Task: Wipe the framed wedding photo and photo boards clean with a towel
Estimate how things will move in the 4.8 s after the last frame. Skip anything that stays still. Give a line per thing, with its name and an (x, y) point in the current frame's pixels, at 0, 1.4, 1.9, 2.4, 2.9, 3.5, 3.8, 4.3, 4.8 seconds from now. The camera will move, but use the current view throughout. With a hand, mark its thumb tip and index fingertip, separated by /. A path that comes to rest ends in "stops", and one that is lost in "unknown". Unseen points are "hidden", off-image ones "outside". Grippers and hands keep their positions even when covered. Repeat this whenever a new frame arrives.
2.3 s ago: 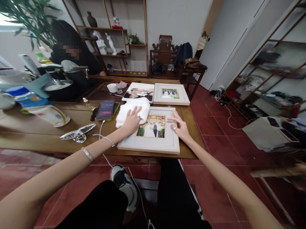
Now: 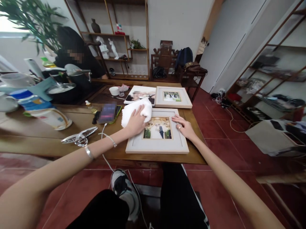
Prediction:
white towel: (137, 113) (133, 148) (138, 111) (142, 150) (145, 113) (153, 128) (152, 112) (158, 141) (163, 110)
left hand: (143, 122)/(146, 114) (139, 172)/(147, 158) (145, 121)/(147, 113) (149, 174)/(156, 163) (153, 124)/(155, 118) (162, 146)/(165, 140) (160, 123)/(161, 119) (170, 157)/(171, 149) (168, 117)/(171, 116)

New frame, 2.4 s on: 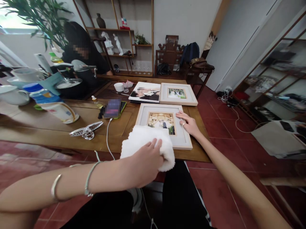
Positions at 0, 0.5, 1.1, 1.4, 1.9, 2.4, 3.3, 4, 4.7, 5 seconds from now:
white towel: (147, 146) (150, 110) (158, 124) (157, 109) (162, 138) (168, 107) (135, 142) (140, 124) (145, 109) (146, 138)
left hand: (154, 169)/(161, 159) (158, 120)/(160, 114) (166, 142)/(169, 137) (165, 120)/(166, 115) (174, 153)/(175, 146) (173, 114)/(176, 113) (143, 162)/(148, 158) (146, 136)/(150, 132) (151, 118)/(154, 114) (152, 161)/(160, 148)

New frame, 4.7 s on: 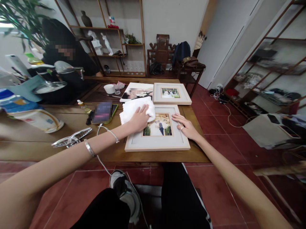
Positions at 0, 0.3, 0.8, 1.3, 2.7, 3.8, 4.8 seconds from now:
white towel: (138, 111) (140, 143) (138, 108) (155, 140) (153, 124) (161, 122) (164, 138)
left hand: (145, 120)/(147, 116) (148, 167)/(155, 151) (146, 117)/(149, 110) (165, 157)/(168, 151) (160, 139)/(165, 134) (171, 136)/(174, 132) (175, 158)/(179, 153)

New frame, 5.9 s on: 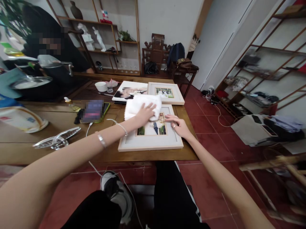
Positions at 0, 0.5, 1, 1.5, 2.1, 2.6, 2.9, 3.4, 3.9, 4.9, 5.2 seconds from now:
white towel: (143, 108) (126, 112) (125, 127) (121, 134) (129, 106) (126, 135) (133, 106) (140, 138) (140, 113) (148, 137) (152, 125)
left hand: (146, 116)/(152, 116) (131, 121)/(137, 120) (131, 141)/(139, 137) (127, 149)/(136, 143) (131, 115)/(137, 113) (132, 153)/(142, 144) (137, 116)/(141, 113) (146, 156)/(152, 151) (145, 122)/(151, 120) (159, 146)/(166, 145) (160, 137)/(166, 133)

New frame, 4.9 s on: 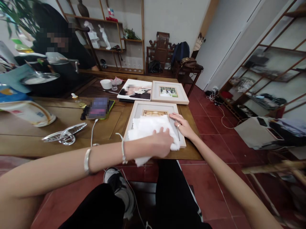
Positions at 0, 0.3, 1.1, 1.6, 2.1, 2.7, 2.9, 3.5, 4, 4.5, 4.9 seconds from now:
white towel: (152, 135) (156, 124) (136, 119) (156, 106) (128, 109) (133, 107) (133, 104) (130, 97) (134, 127) (138, 107) (137, 126)
left hand: (163, 145)/(169, 144) (164, 136)/(170, 132) (142, 123)/(147, 122) (163, 114)/(168, 114) (133, 115)/(138, 119) (138, 114)/(142, 113) (140, 110)/(141, 110) (136, 107)/(138, 109) (142, 142)/(145, 136) (144, 117)/(146, 114) (146, 138)/(148, 136)

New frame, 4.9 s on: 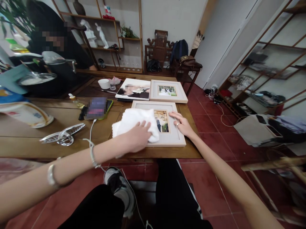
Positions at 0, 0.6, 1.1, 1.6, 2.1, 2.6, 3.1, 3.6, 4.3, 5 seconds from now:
white towel: (136, 125) (138, 104) (147, 132) (149, 118) (156, 110) (160, 129) (153, 122) (163, 105) (128, 106) (130, 135)
left hand: (145, 137)/(147, 135) (147, 115)/(149, 111) (157, 143)/(162, 139) (156, 131)/(162, 130) (165, 123)/(168, 119) (168, 143)/(171, 139) (164, 135)/(166, 130) (167, 112)/(171, 112) (131, 114)/(137, 116) (138, 149)/(142, 147)
right hand: (175, 122)/(168, 114) (175, 122)/(168, 114) (175, 122)/(168, 115) (174, 122)/(168, 115) (176, 115)/(172, 108) (175, 115)/(171, 109) (172, 121)/(167, 113) (174, 123)/(166, 114) (175, 123)/(167, 115) (171, 118)/(167, 113)

